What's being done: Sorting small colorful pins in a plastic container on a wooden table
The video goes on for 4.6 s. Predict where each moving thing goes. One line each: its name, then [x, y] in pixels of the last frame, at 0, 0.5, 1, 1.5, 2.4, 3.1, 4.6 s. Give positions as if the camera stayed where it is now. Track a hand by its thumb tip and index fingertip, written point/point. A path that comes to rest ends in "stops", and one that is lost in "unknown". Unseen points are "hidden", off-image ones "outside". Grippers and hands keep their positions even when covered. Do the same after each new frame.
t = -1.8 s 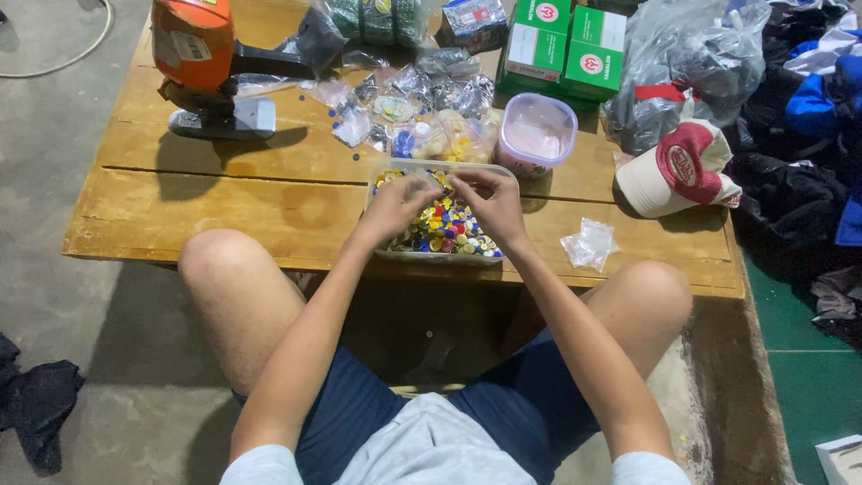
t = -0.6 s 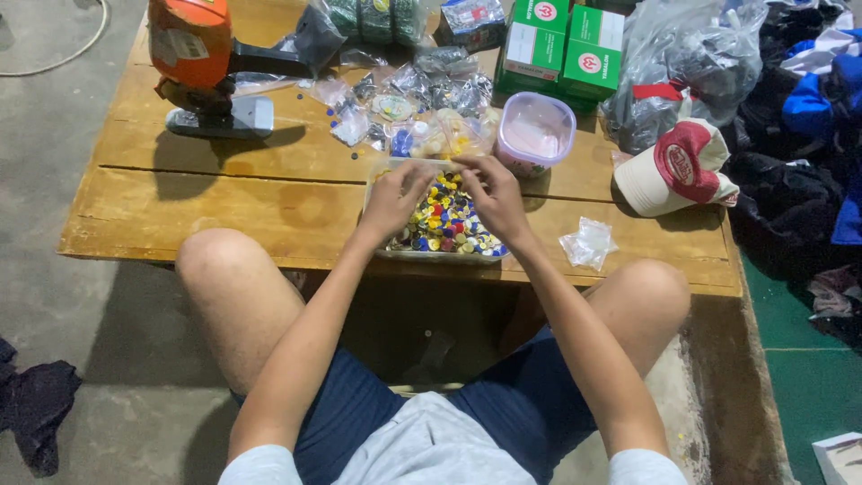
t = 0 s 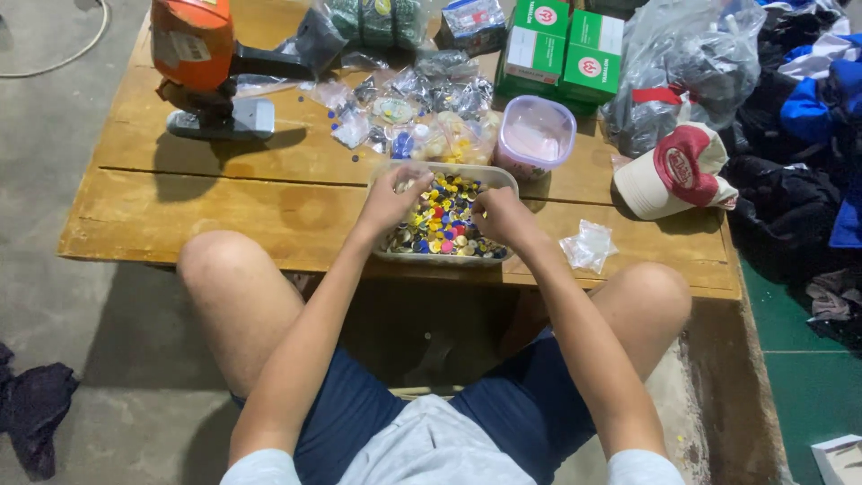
small clear plastic bag of cream buttons: [407, 183] [411, 191] [432, 193] [439, 196] [422, 221] [423, 210] [409, 196]
left hand: [439, 179]/[431, 175] [425, 163]/[430, 170] [453, 199]/[453, 186] [457, 205]/[456, 191] [438, 208]/[433, 217] [440, 231]/[439, 206] [413, 202]/[414, 197]
right hand: [475, 218]/[473, 216] [474, 246]/[474, 244] [467, 183]/[467, 178] [459, 194]/[450, 178] [464, 234]/[463, 231] [444, 226]/[442, 216] [484, 216]/[477, 200]

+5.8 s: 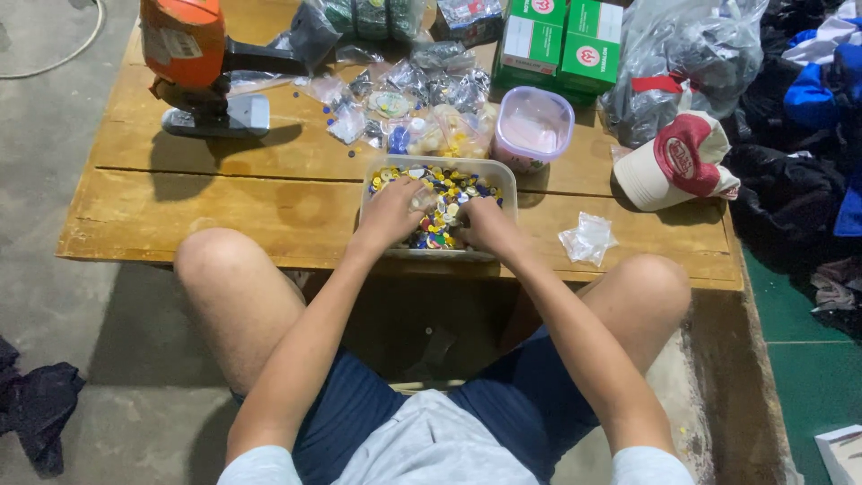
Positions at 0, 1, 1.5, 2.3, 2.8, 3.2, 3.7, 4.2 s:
small clear plastic bag of cream buttons: [422, 201] [420, 194] [428, 193] [416, 189] [409, 190] [414, 177] [413, 199] [417, 197]
left hand: [424, 210]/[426, 194] [428, 205]/[427, 193] [429, 208]/[432, 184] [436, 187]/[434, 184] [409, 159]/[418, 159] [434, 184]/[432, 161] [425, 187]/[422, 184] [433, 191]/[421, 182]
right hand: [458, 234]/[459, 227] [450, 213]/[441, 207] [447, 183]/[444, 163] [456, 177]/[455, 174] [465, 220]/[465, 205] [463, 211]/[457, 205] [452, 216]/[444, 200] [477, 199]/[473, 188]

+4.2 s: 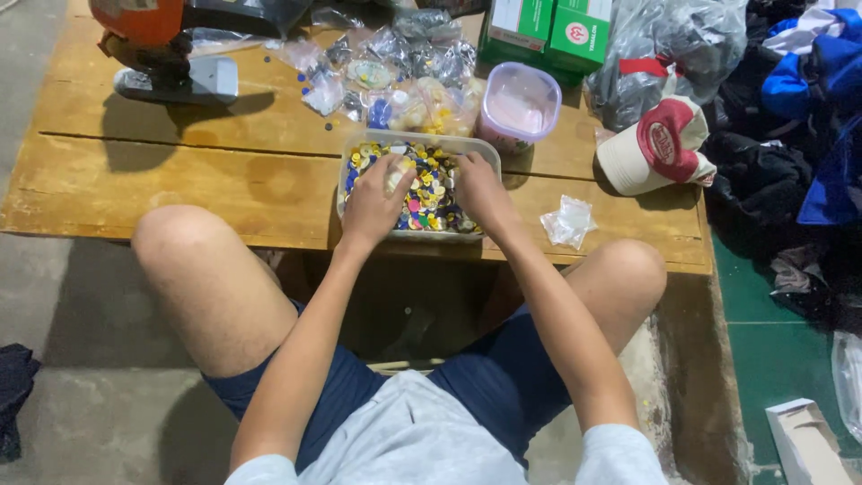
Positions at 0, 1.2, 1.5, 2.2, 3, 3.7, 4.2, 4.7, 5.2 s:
small clear plastic bag of cream buttons: [399, 175] [400, 182] [400, 174] [400, 178] [403, 184] [412, 189] [407, 180] [409, 177] [384, 160]
left hand: [416, 170]/[403, 160] [426, 182]/[406, 163] [417, 168]/[406, 162] [418, 170]/[404, 161] [427, 183]/[410, 165] [435, 198]/[420, 168] [428, 181]/[416, 168] [418, 199]/[418, 176] [393, 172]/[388, 159]
right hand: [460, 179]/[456, 167] [463, 183]/[464, 180] [440, 178]/[441, 159] [432, 198]/[437, 181] [462, 217]/[459, 215] [434, 181]/[431, 170] [428, 177]/[419, 166] [424, 162]/[424, 154] [423, 191]/[422, 180]

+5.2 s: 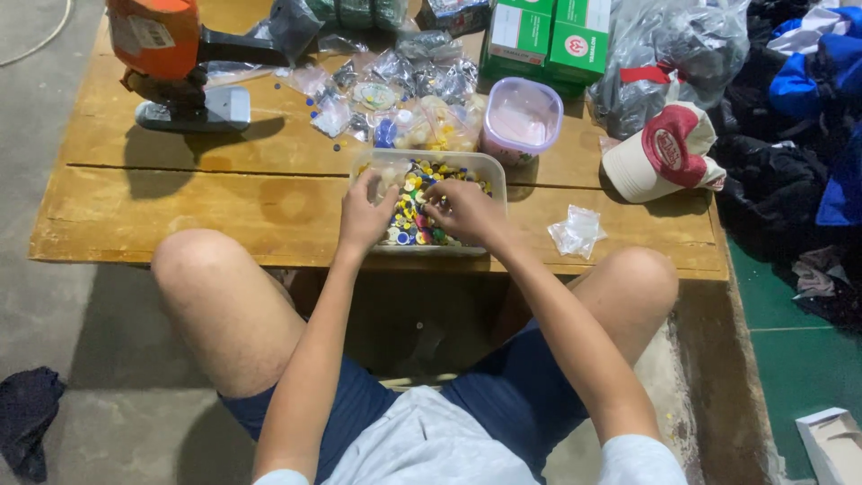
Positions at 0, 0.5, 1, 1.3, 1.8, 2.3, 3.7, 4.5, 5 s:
small clear plastic bag of cream buttons: [388, 179] [379, 183] [385, 180] [385, 179] [393, 191] [390, 186] [382, 192] [391, 191] [395, 196]
left hand: [397, 191]/[393, 178] [395, 179]/[388, 180] [402, 184]/[393, 180] [402, 183]/[387, 175] [410, 195]/[404, 192] [404, 190]/[409, 181] [396, 188]/[391, 181] [411, 204]/[400, 177] [411, 202]/[404, 182]
right hand: [427, 209]/[426, 198] [415, 232]/[416, 206] [434, 208]/[430, 202] [453, 197]/[452, 200] [452, 201]/[449, 195] [473, 191]/[465, 186] [467, 207]/[465, 197] [439, 201]/[440, 196] [431, 207]/[425, 200]

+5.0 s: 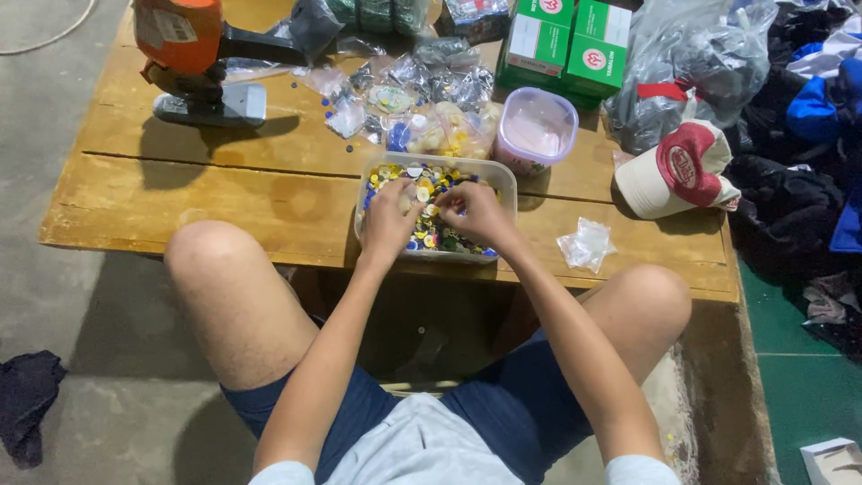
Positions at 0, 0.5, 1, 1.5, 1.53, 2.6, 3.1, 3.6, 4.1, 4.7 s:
small clear plastic bag of cream buttons: [407, 199] [415, 204] [418, 204] [419, 200] [420, 200] [426, 195] [423, 204] stops
left hand: [422, 207]/[416, 187] [417, 213]/[426, 195] [426, 206]/[428, 192] [426, 209]/[428, 198] [428, 208]/[429, 196] [434, 193]/[433, 184] [435, 215]/[431, 201] [426, 211]/[433, 203] [444, 213]/[436, 199] [438, 214]/[439, 205]
right hand: [442, 213]/[436, 205] [457, 199]/[449, 189] [448, 202]/[434, 187] [452, 207]/[442, 204] [453, 207]/[444, 204] [438, 187]/[442, 182] [439, 210]/[439, 206] [432, 215]/[434, 212] [437, 211]/[433, 202] [441, 203]/[432, 200]

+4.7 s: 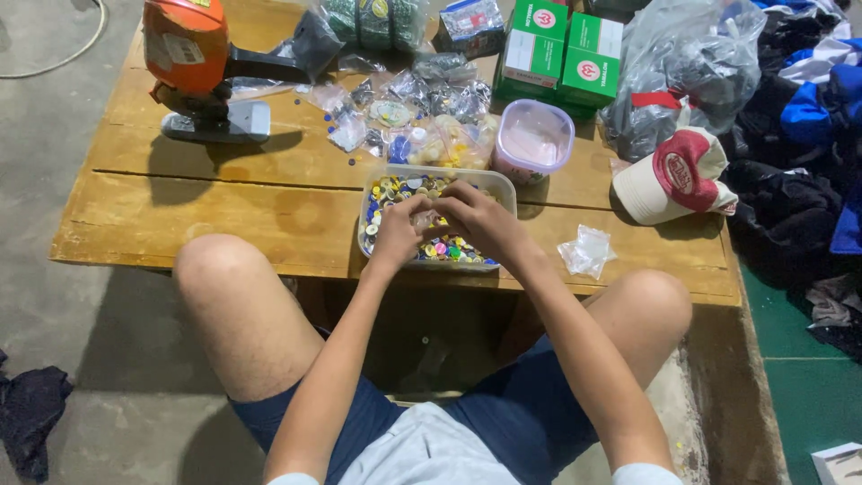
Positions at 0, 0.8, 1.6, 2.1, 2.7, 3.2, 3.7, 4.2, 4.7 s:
small clear plastic bag of cream buttons: [424, 218] [423, 217] [410, 213] [395, 191] [403, 215] [406, 207] [412, 210] [419, 217] [415, 211]
left hand: [438, 222]/[440, 213] [444, 220]/[440, 206] [424, 227]/[411, 217] [415, 193]/[406, 188] [416, 245]/[406, 217] [427, 226]/[415, 206] [426, 228]/[420, 213] [429, 234]/[422, 217] [434, 218]/[426, 207]
right hand: [441, 211]/[433, 208] [428, 217]/[429, 214] [449, 237]/[459, 230] [436, 221]/[441, 220] [445, 234]/[456, 244] [444, 239]/[445, 232] [446, 217]/[445, 215] [443, 227]/[436, 217] [439, 219]/[436, 210]

